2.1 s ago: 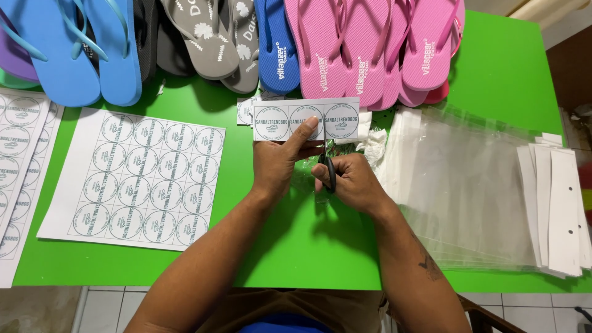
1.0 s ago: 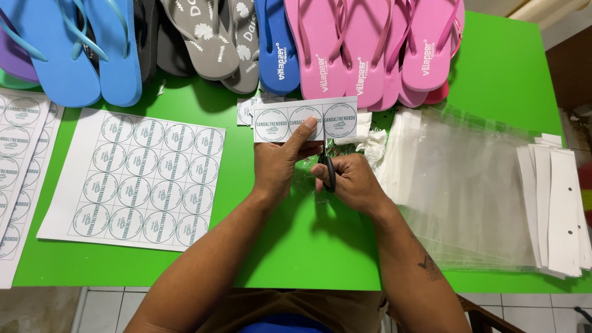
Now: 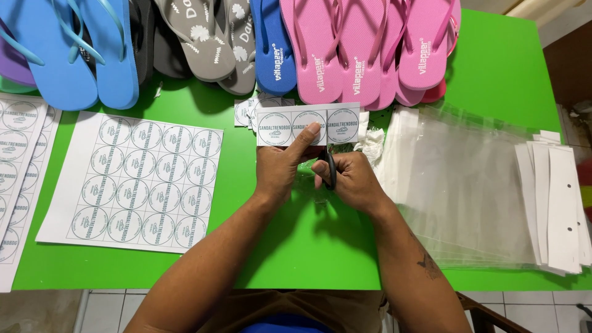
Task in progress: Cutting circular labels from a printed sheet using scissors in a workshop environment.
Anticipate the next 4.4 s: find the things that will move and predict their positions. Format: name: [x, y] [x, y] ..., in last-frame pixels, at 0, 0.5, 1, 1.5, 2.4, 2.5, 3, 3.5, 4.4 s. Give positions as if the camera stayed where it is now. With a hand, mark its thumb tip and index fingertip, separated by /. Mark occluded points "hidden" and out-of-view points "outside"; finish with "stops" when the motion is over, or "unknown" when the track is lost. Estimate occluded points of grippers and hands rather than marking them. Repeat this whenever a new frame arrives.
black-handled scissors: [329, 160] [330, 160] [332, 160] [331, 160] [386, 134] [392, 131] [422, 133] [402, 131] [382, 137]
paper strip of round labels: [308, 125] [308, 125] [311, 129] [311, 130] [302, 117] [308, 121] [333, 121] [312, 179] [332, 216]
single square paper label: hidden hidden hidden hidden hidden hidden [379, 113] [354, 118] [330, 121]
left hand: [323, 124]/[313, 123] [322, 127]/[311, 125] [320, 135]/[312, 130] [326, 128]/[319, 132] [323, 128]/[312, 127] [328, 135]/[319, 133] [315, 138]/[312, 141] [314, 159]/[319, 140] [314, 128]/[312, 130]
right hand: [310, 159]/[317, 186] [309, 160]/[314, 185] [313, 158]/[318, 184] [314, 161]/[320, 186] [347, 131]/[372, 122] [352, 129]/[378, 122] [388, 118]/[413, 121] [367, 123]/[387, 121] [344, 131]/[363, 126]

